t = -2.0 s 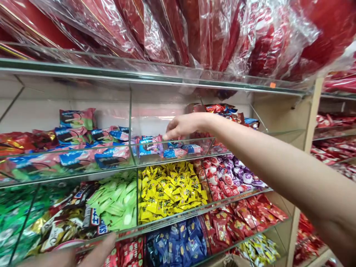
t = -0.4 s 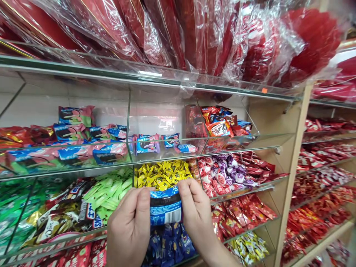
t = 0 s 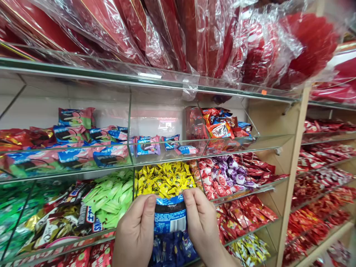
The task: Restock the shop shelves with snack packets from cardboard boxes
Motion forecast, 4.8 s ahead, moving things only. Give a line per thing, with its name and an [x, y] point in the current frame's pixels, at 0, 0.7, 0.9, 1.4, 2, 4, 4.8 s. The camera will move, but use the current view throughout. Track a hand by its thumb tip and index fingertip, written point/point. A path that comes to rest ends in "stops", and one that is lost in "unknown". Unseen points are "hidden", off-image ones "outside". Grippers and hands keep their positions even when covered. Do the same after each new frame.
blue and pink Oreo packet: [170, 214] [173, 222] [173, 223] [171, 219] [169, 222] [148, 147] [151, 148]
left hand: [154, 200]/[157, 205] [157, 208]/[162, 209] [157, 210]/[162, 212] [154, 206]/[157, 206] [167, 227]/[168, 203] unknown
right hand: [185, 193]/[184, 209] [188, 200]/[182, 208] [187, 202]/[181, 210] [186, 197]/[183, 213] [179, 206]/[172, 213] [147, 154]/[147, 145] [175, 163]/[181, 156]

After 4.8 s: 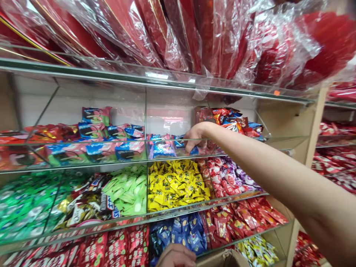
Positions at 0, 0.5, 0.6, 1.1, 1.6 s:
blue and pink Oreo packet: [192, 148] [194, 140] [176, 201] [178, 223] [177, 232]
right hand: [186, 159]/[191, 153] [180, 139]/[186, 136] [165, 192]/[171, 189] [186, 209]/[186, 217] [194, 213]/[193, 232]

